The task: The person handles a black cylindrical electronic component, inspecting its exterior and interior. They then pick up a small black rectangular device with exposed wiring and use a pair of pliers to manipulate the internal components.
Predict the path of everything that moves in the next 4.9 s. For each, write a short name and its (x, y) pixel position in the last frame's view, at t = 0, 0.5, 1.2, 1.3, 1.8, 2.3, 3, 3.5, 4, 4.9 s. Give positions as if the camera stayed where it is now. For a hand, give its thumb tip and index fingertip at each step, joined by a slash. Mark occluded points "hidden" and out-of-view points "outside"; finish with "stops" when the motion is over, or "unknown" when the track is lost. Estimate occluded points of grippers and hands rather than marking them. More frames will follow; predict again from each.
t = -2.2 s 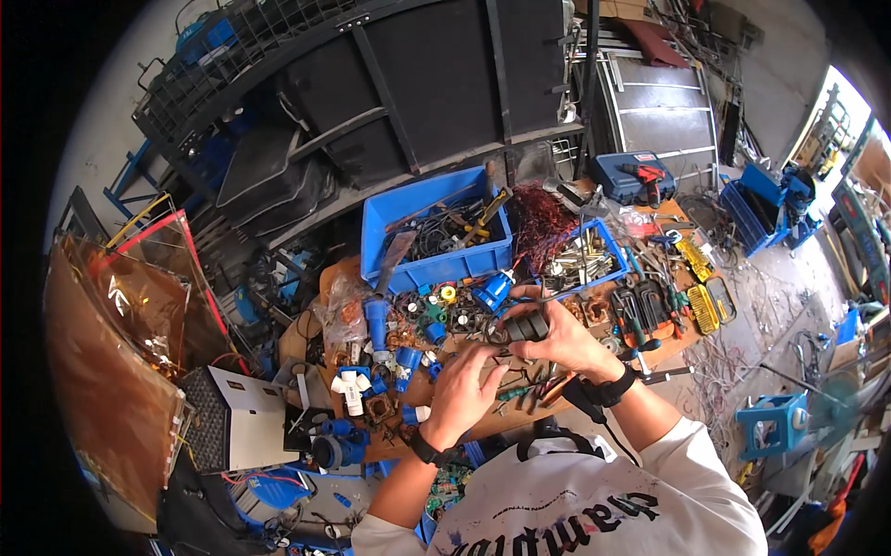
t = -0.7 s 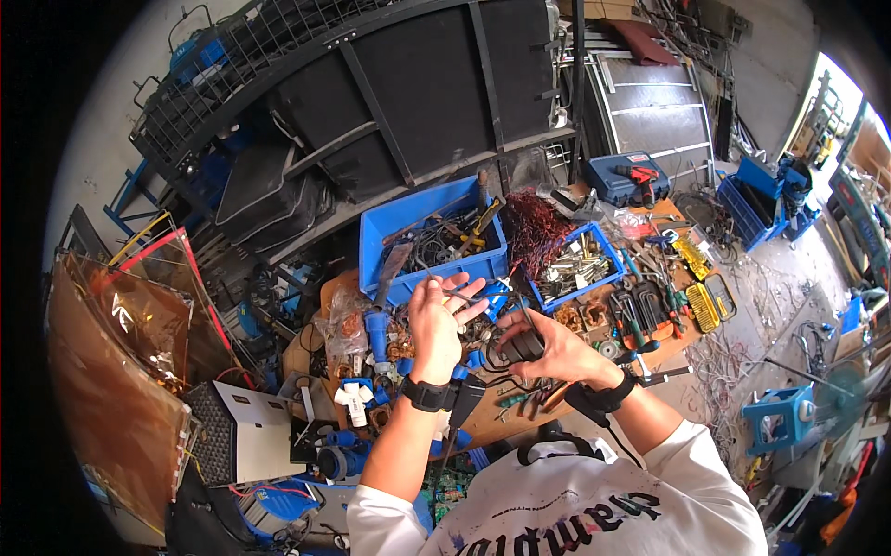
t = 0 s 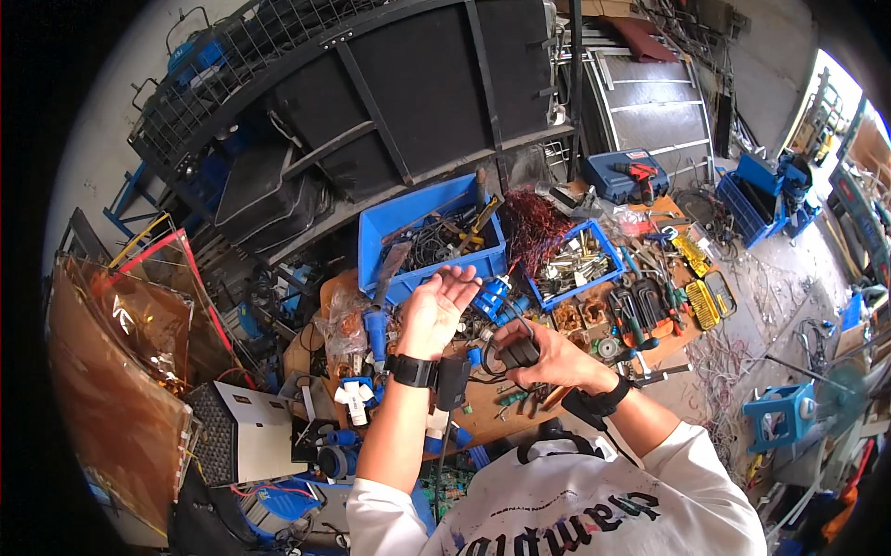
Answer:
stack of black ferrite rings: (519, 353) (529, 333) (527, 330) (530, 324) (557, 287) (511, 317) (541, 297) (548, 298) (528, 311) (474, 355)
black cable: (498, 302) (504, 347) (494, 351) (492, 356) (465, 349) (494, 351) (479, 337) (479, 372) (499, 313) hidden
left hand: (441, 271)/(449, 269) (499, 336)/(494, 328) (483, 367)/(482, 358) (474, 371)/(474, 364) (395, 395)/(396, 391) (471, 358)/(463, 340) (440, 367)/(438, 363) (375, 373)/(371, 370) (427, 343)/(419, 326) (480, 356)/(485, 324)
right hand: (512, 377)/(499, 341) (516, 349)/(512, 317) (515, 343)/(516, 308) (517, 338)/(517, 307) (546, 291)/(551, 279) (496, 331)/(502, 304) (528, 307)/(538, 288) (540, 307)/(544, 284) (512, 328)/(515, 290) (476, 385)/(464, 324)

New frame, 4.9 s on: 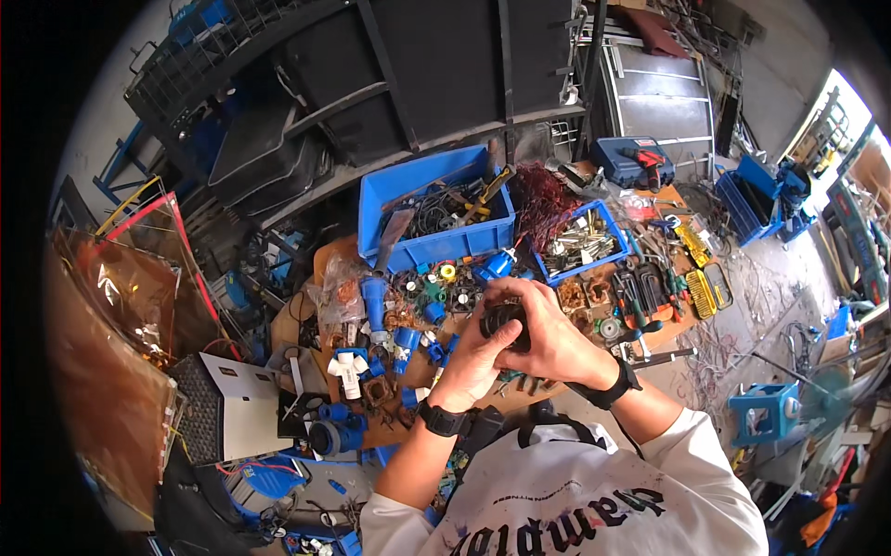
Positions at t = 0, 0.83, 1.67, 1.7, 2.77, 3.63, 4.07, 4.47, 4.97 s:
stack of black ferrite rings: (504, 321) (484, 311) (447, 307) (443, 306) (455, 308) (427, 304) (418, 305) (478, 306) (478, 306)
black cable: hidden (517, 322) (504, 313) (501, 312) (482, 353) (515, 295) (452, 331) (505, 341) (517, 320)
left hand: (513, 322)/(511, 291) (505, 321)/(478, 280) (470, 308)/(441, 271) (465, 306)/(436, 271) (480, 309)/(461, 288) (441, 294)/(431, 282) (422, 294)/(417, 284) (502, 307)/(487, 289) (503, 307)/(488, 290)
right hand: (502, 354)/(498, 287) (520, 330)/(525, 307) (537, 314)/(538, 309) (542, 311)/(543, 308) (511, 331)/(514, 304) (568, 294)/(570, 294) (594, 296)/(592, 299) (521, 329)/(523, 314) (531, 337)/(533, 327)

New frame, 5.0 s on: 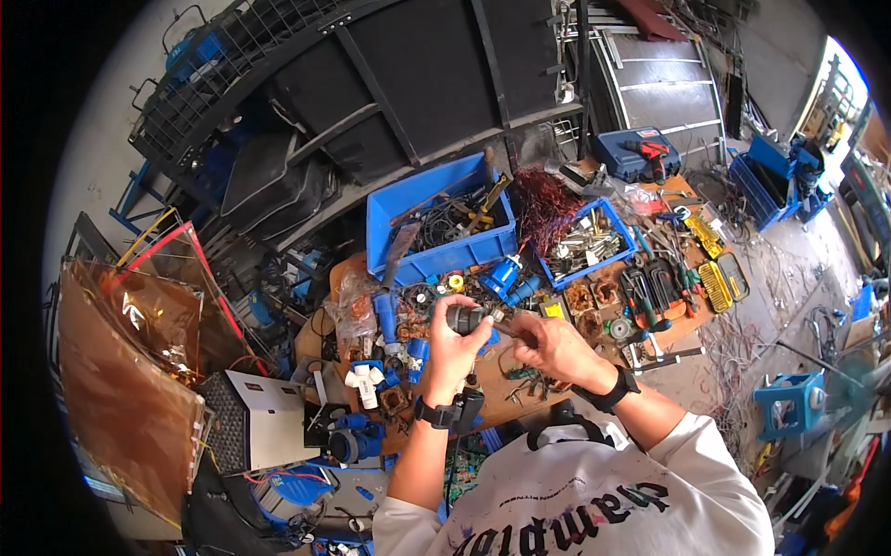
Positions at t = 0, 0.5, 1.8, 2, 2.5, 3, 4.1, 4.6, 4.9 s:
stack of black ferrite rings: (465, 320) (403, 311) (417, 305) (414, 302) (483, 322) (474, 318) (468, 317) (447, 314) (435, 315)
black cable: (504, 331) (489, 321) (502, 312) (498, 319) (514, 339) (511, 326) (506, 326) (503, 316) (502, 314)
left hand: (490, 320)/(474, 304) (423, 306)/(407, 295) (437, 301)/(403, 283) (436, 298)/(406, 277) (511, 324)/(476, 287) (502, 320)/(448, 272) (497, 315)/(475, 288) (471, 305)/(422, 274) (454, 303)/(402, 281)
right hand: (518, 347)/(521, 337) (569, 329)/(570, 321) (560, 327)/(561, 321) (557, 332)/(558, 324) (509, 346)/(515, 326) (525, 329)/(527, 322) (503, 336)/(513, 335) (510, 331)/(515, 336) (513, 334)/(522, 339)

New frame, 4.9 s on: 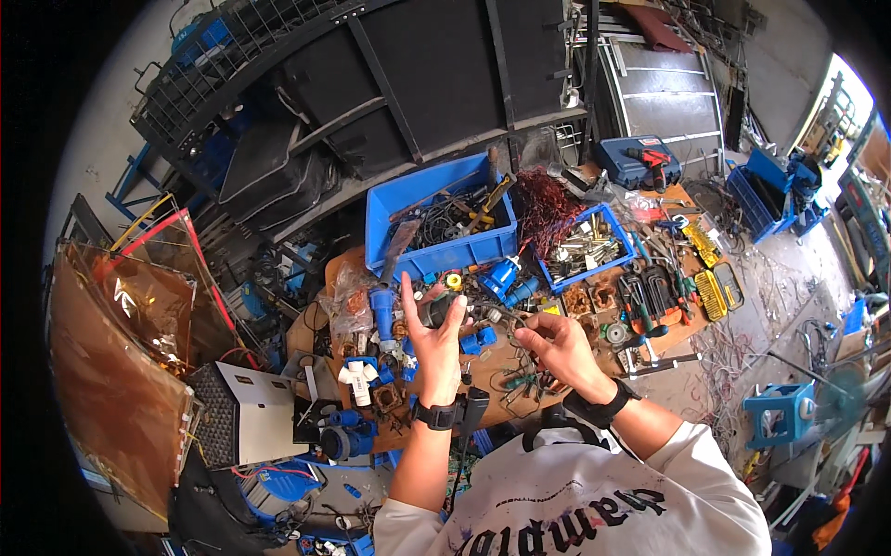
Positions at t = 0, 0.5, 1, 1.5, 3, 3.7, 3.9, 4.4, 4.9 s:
stack of black ferrite rings: (440, 311) (408, 316) (418, 356) (487, 365) (653, 357) (655, 368) (662, 369) (684, 366) (695, 383)
single black ferrite ring: hidden hidden hidden hidden (694, 372) (724, 360) (748, 365) (756, 368) (710, 382)
black cable: (507, 313) (538, 344) (527, 373) stops
small strip of tape: hidden hidden hidden hidden (672, 367) (705, 346) (731, 355) hidden hidden
left hand: (460, 300)/(407, 276) (399, 306)/(393, 296) (400, 348)/(417, 337) (475, 371)/(494, 344) (641, 333)/(658, 332) (645, 349)/(661, 341) (653, 356)/(666, 336) (694, 374)/(683, 342) (700, 402)/(686, 357)
right hand: (518, 333)/(527, 339) (563, 291)/(562, 300) (536, 325)/(544, 298) (496, 390)/(492, 340) (679, 381)/(674, 366) (710, 363)/(710, 350) (734, 373)/(735, 357) (777, 368)/(750, 348) (695, 414)/(718, 358)

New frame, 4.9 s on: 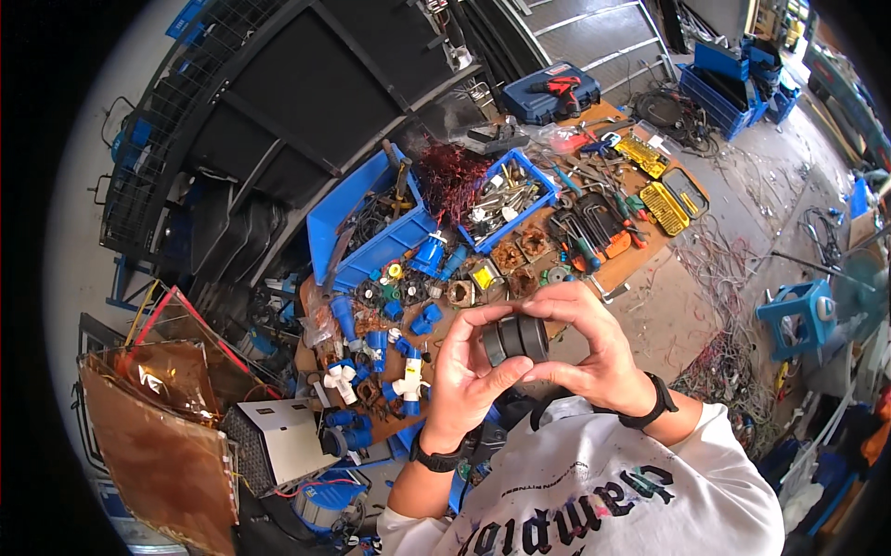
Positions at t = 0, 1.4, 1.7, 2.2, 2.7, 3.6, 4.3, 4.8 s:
stack of black ferrite rings: (512, 341) (490, 343) (492, 353) (490, 360) (486, 358) (404, 360) (392, 318) (386, 302)
single black ferrite ring: (533, 338) (521, 338) (513, 353) (513, 360) hidden hidden hidden hidden
left hand: (531, 363)/(506, 309) (436, 325)/(491, 305) (444, 337)/(489, 307) (443, 352)/(485, 312) (493, 358)/(498, 322) (403, 354)/(401, 354) (392, 312)/(396, 311) (386, 296)/(385, 295)
right hand: (527, 378)/(531, 307) (510, 373)/(512, 308) (500, 382)/(490, 325) (493, 395)/(487, 334) (497, 392)/(483, 336) (554, 345)/(555, 326) (559, 357)/(562, 358) (562, 372)/(569, 364)

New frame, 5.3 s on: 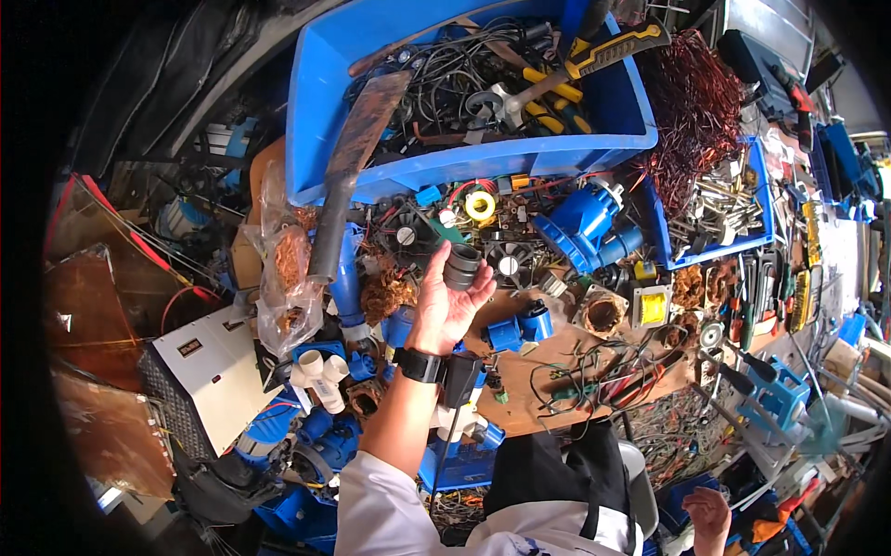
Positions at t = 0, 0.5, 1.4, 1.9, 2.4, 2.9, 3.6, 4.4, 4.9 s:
stack of black ferrite rings: (461, 267) (470, 260) (480, 241) (493, 227) (495, 222) (504, 210) (518, 206) stops
left hand: (444, 244)/(470, 258) (481, 254)/(470, 241) (486, 229)/(483, 223) (499, 213)/(495, 210) (498, 210)/(496, 206) (497, 215)/(496, 200) (505, 231)/(503, 208) (574, 277)/(585, 258) (487, 328)/(488, 316)
right hand: (697, 508)/(698, 490) (697, 509)/(697, 493) (695, 515)/(693, 498) (688, 521)/(688, 504) (682, 522)/(687, 503) (681, 521)/(686, 503) (680, 520)/(685, 502) (676, 519)/(682, 501) (675, 514)/(679, 502)

